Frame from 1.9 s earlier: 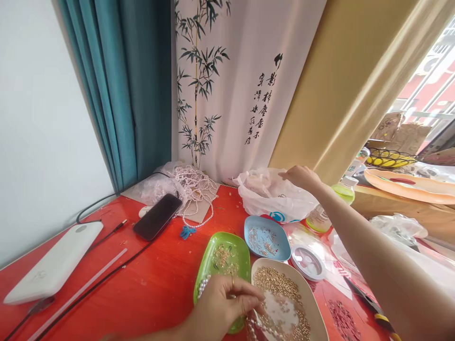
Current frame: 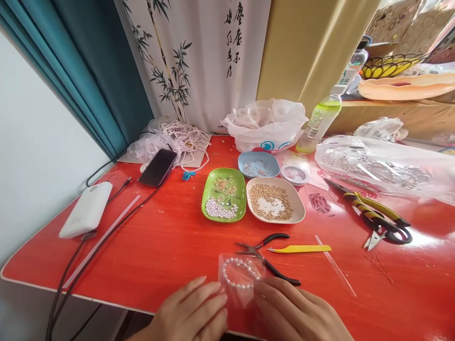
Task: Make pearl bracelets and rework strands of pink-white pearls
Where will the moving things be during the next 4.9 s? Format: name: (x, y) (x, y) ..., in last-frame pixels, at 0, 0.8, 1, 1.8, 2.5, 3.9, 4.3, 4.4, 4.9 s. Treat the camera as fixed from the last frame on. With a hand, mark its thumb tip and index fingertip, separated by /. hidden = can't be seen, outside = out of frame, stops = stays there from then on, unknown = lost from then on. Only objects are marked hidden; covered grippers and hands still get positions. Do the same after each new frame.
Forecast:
pearl bracelet in a clear packet: (240, 275) (236, 281) (238, 283) (239, 284) (240, 283) outside hidden hidden hidden
left hand: (220, 314)/(226, 311) (209, 326)/(221, 319) (207, 322)/(218, 321) (211, 300)/(209, 303) (212, 293)/(208, 299) unknown
right hand: (283, 317)/(256, 304) (280, 325)/(259, 308) (278, 320)/(261, 315) (272, 307)/(270, 312) (264, 307)/(272, 314) outside unknown

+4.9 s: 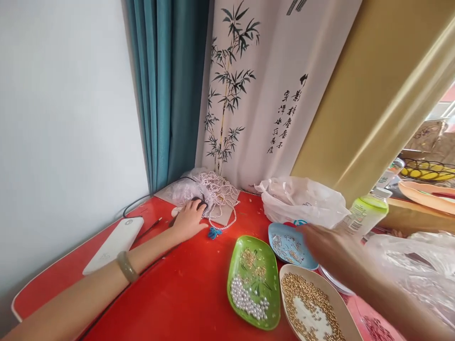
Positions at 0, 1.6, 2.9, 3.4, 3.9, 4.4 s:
bunch of pink-white pearl strands with blue tie: hidden (232, 198) (251, 154) (278, 132) (298, 141) (326, 175)
tangled pile of pink-white pearl strands: (215, 191) (213, 192) (216, 191) (224, 196) (232, 201) (245, 208)
left hand: (204, 220)/(206, 204) (197, 197)/(201, 195) (194, 196)/(200, 198) (240, 186)/(238, 179) unknown
right hand: (318, 239)/(304, 237) (243, 199)/(240, 202) (295, 92)/(280, 104) (339, 20)/(311, 48) (431, 33)/(386, 59) (364, 83)/(346, 97)

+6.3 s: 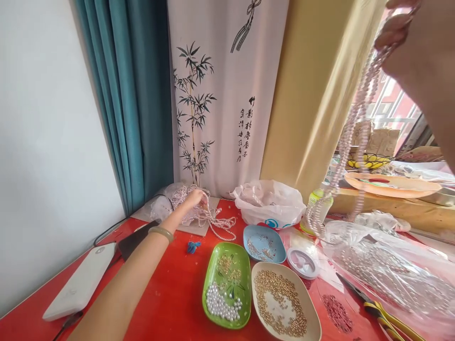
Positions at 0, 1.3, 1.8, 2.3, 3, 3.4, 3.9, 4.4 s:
bunch of pink-white pearl strands with blue tie: hidden hidden hidden (326, 165) (261, 232) (274, 212) (285, 222) (285, 239)

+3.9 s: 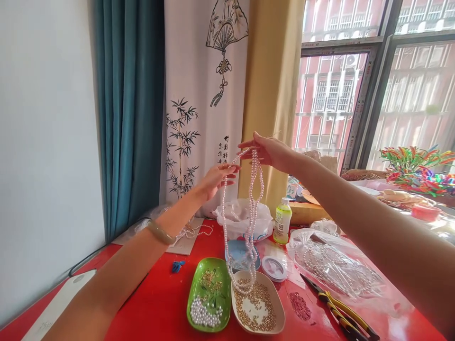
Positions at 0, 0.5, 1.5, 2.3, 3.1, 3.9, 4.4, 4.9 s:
bunch of pink-white pearl strands with blue tie: (245, 223) (246, 234) (242, 247) (244, 250) (243, 250) (242, 265) (240, 266) (240, 269)
left hand: (237, 167)/(241, 169) (251, 180)/(252, 179) (249, 188)/(250, 191) (252, 193)/(253, 193) (255, 201)/(257, 204) (254, 220)/(257, 221) (250, 221)/(249, 222) (244, 221)/(246, 224)
right hand: (253, 132)/(239, 147) (244, 158)/(234, 170) (250, 176)/(246, 183) (254, 173)/(250, 182) (260, 200)/(254, 204) (261, 219)/(256, 223) (253, 224)/(244, 220) (247, 230)/(240, 220)

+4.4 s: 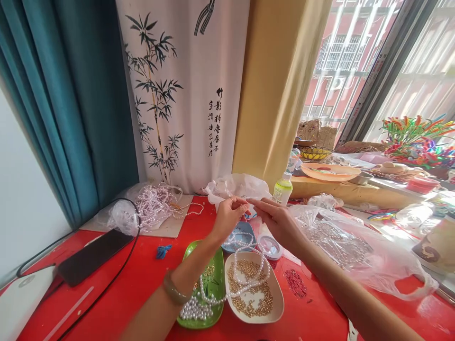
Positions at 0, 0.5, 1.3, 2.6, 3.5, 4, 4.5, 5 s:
left hand: (251, 204)/(248, 205) (243, 204)/(245, 207) (241, 201)/(238, 201) (246, 205)/(242, 206) (251, 209)/(247, 210) (252, 214)/(245, 214) (252, 210)/(250, 212) (251, 212)/(252, 215)
right hand: (255, 209)/(244, 203) (246, 214)/(238, 201) (249, 214)/(246, 217) (247, 210)/(244, 211) (260, 209)/(256, 208) (252, 214)/(250, 217) (256, 212)/(253, 212) (255, 215)/(251, 216)

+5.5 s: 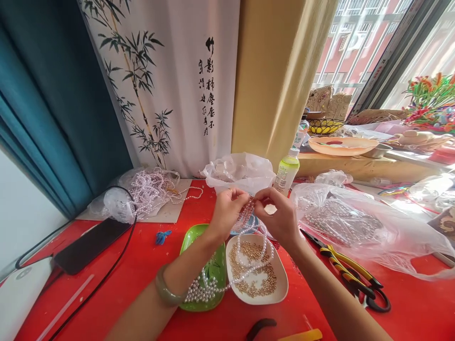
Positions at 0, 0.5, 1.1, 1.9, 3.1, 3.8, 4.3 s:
bunch of pink-white pearl strands with blue tie: (244, 246) (245, 245) (247, 247) (248, 250) (245, 247) (248, 252) (252, 252)
yellow-and-black long-nose pliers: (340, 260) (340, 260) (340, 260) (340, 260) (340, 260) (340, 260) (351, 262)
left hand: (250, 196)/(248, 198) (252, 197)/(250, 199) (263, 200)/(257, 206) (264, 205)/(264, 211) (257, 206)/(258, 202) (260, 207)/(260, 209) (266, 210)/(265, 215)
right hand: (259, 203)/(257, 202) (262, 194)/(263, 200) (264, 191)/(269, 195) (287, 180)/(284, 178) (261, 192)/(255, 192) (269, 203)/(264, 214) (286, 199)/(279, 210)

